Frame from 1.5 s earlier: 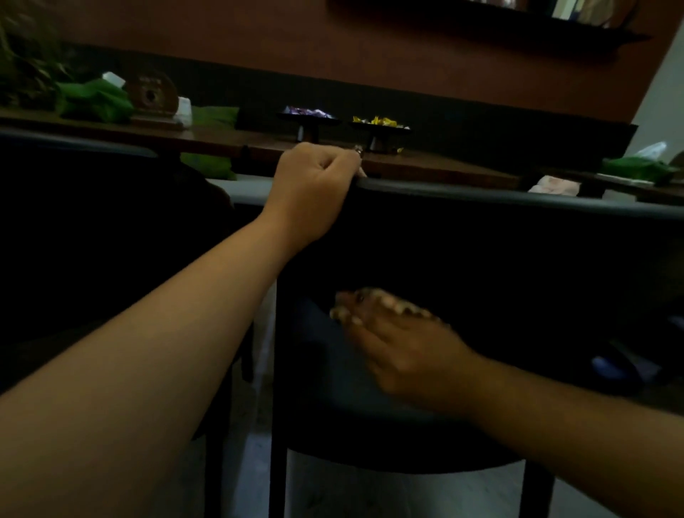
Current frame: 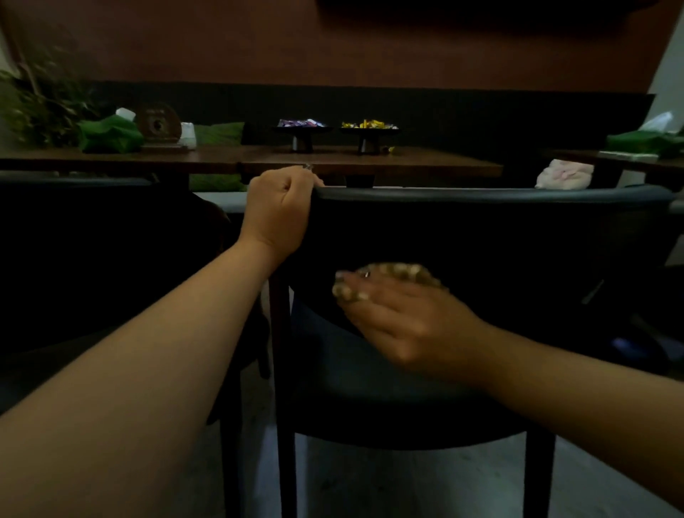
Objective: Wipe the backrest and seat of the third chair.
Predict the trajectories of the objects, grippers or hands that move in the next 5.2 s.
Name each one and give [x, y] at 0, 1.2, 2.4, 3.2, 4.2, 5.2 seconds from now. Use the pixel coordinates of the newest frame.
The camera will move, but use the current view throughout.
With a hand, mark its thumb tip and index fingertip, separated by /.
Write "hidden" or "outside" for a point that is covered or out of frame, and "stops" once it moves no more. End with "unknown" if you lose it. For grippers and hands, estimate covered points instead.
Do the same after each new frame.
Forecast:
checkered cloth: [391, 278] [613, 248] [633, 227] [609, 273] hidden [529, 346]
left hand: [309, 168]/[326, 202] [649, 205]/[667, 180] [649, 204]/[657, 175] [651, 202]/[657, 181] [614, 201]/[591, 206] [654, 174]/[635, 197]
right hand: [370, 303]/[351, 283] [604, 242]/[591, 230] [618, 230]/[608, 221] [588, 288]/[595, 265] unknown

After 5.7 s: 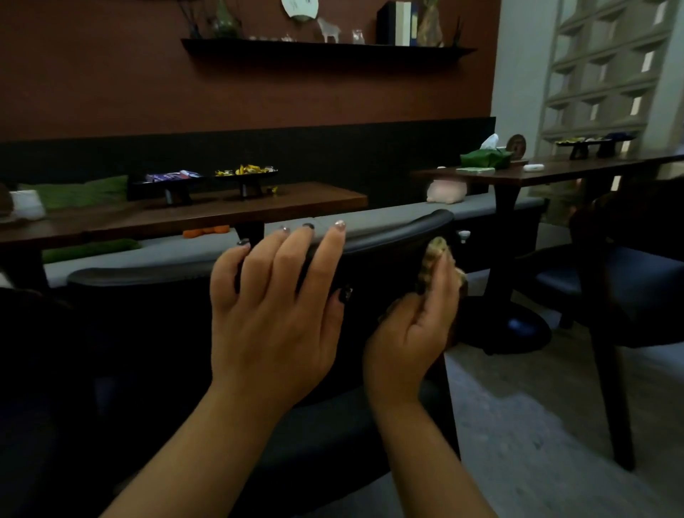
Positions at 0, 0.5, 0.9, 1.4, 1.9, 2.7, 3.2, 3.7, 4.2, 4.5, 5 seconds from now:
checkered cloth: [436, 262] [381, 230] [305, 289] [252, 319] [171, 315] [211, 386] [368, 389] [342, 391] [344, 409] [232, 443] [223, 470]
left hand: [330, 282]/[320, 224] [236, 318]/[148, 299] [197, 373]/[245, 345] [149, 411]/[227, 385] [125, 420]/[213, 387] [124, 426]/[201, 385] [203, 411]/[234, 375] [217, 403]/[239, 376] [154, 435]/[173, 420] [115, 500]/[124, 485] outside
right hand: [417, 292]/[445, 251] [357, 271]/[353, 228] [294, 336]/[252, 319] [228, 364]/[198, 345] [151, 355]/[136, 335] [191, 431]/[179, 402] [389, 405]/[369, 374] [358, 369]/[343, 346] [352, 372]/[343, 361] [211, 460]/[207, 430] [207, 511]/[195, 487]

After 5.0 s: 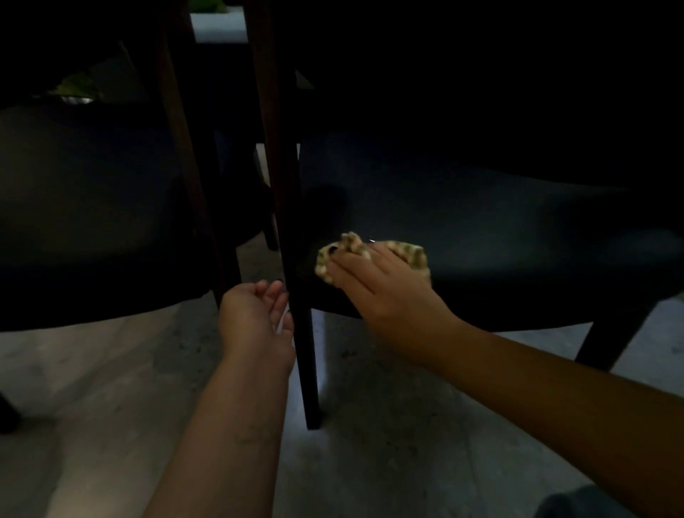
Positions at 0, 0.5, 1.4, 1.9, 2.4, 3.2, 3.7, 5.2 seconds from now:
checkered cloth: [374, 256] [381, 269] [572, 258] [683, 293] [598, 315] [381, 269] [432, 285] [648, 292]
left hand: [263, 288]/[273, 281] [273, 283]/[289, 280] [377, 255]/[389, 263] [375, 269]/[384, 279] [377, 266]/[383, 270] [310, 260]/[335, 266] [314, 253]/[335, 267] [399, 269]/[404, 278]
right hand: [356, 293]/[336, 264] [369, 312]/[350, 301] [561, 290]/[536, 257] outside [615, 306]/[608, 292] [394, 283]/[371, 258] [423, 325]/[393, 311] [623, 317]/[653, 306]

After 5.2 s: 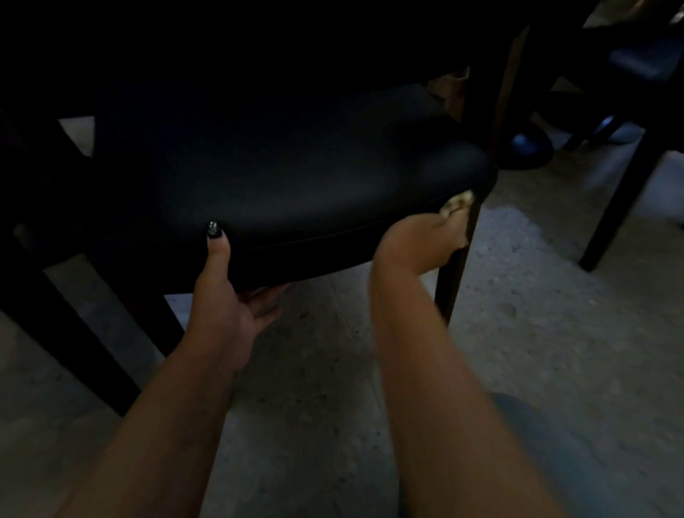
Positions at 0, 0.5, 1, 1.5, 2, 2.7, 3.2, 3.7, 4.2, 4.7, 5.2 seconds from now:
checkered cloth: [456, 204] [361, 196] [248, 186] [274, 194] [402, 161] [338, 172] [323, 227] [320, 275] [303, 311] [337, 290] [316, 261]

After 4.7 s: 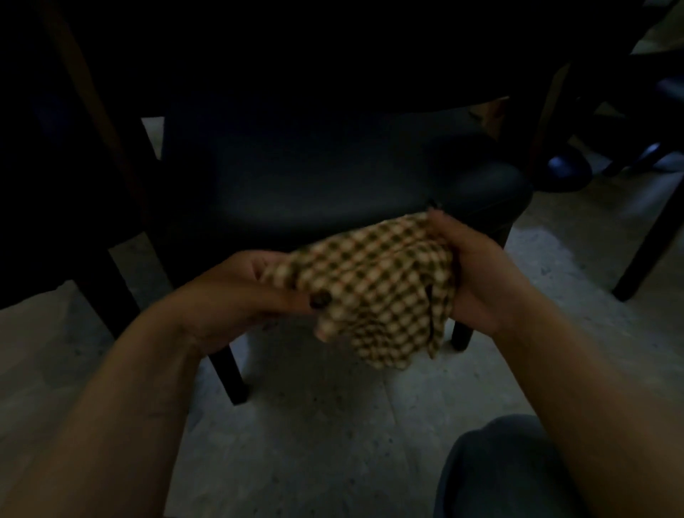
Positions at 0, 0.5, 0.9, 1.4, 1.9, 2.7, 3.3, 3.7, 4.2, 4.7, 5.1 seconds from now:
checkered cloth: [374, 288] [355, 260] [360, 240] [395, 241] [372, 253] [586, 146] [355, 204] [239, 235] [422, 324] [522, 222] [430, 278]
left hand: [328, 308]/[337, 280] [301, 254]/[278, 175] [286, 219]/[274, 189] [287, 205]/[263, 194] [307, 212]/[297, 222] [319, 227]/[331, 234] [217, 219]/[267, 261] [154, 217]/[244, 230] [289, 226]/[287, 238] [295, 228]/[295, 240] [295, 223]/[294, 241]
right hand: [423, 210]/[393, 219] [445, 214]/[465, 199] [430, 250]/[443, 206] [481, 195]/[479, 156] [450, 202]/[451, 181] [572, 148]/[586, 149] [349, 226]/[341, 187] [253, 272]/[234, 241] [437, 326]/[415, 297] [512, 224]/[503, 216] [439, 266]/[429, 248]

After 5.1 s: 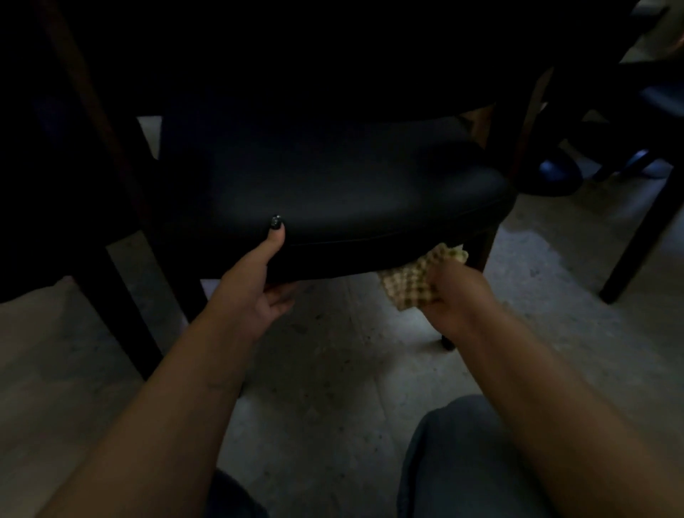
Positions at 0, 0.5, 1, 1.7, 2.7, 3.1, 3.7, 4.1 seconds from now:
checkered cloth: [417, 278] outside hidden outside outside [420, 75] [478, 127] [543, 177]
black padded chair with wooden arms: [326, 123] [326, 123] [326, 123] [326, 123] [326, 123] [371, 139] [402, 183] [433, 227]
left hand: [288, 224]/[288, 240] outside unknown

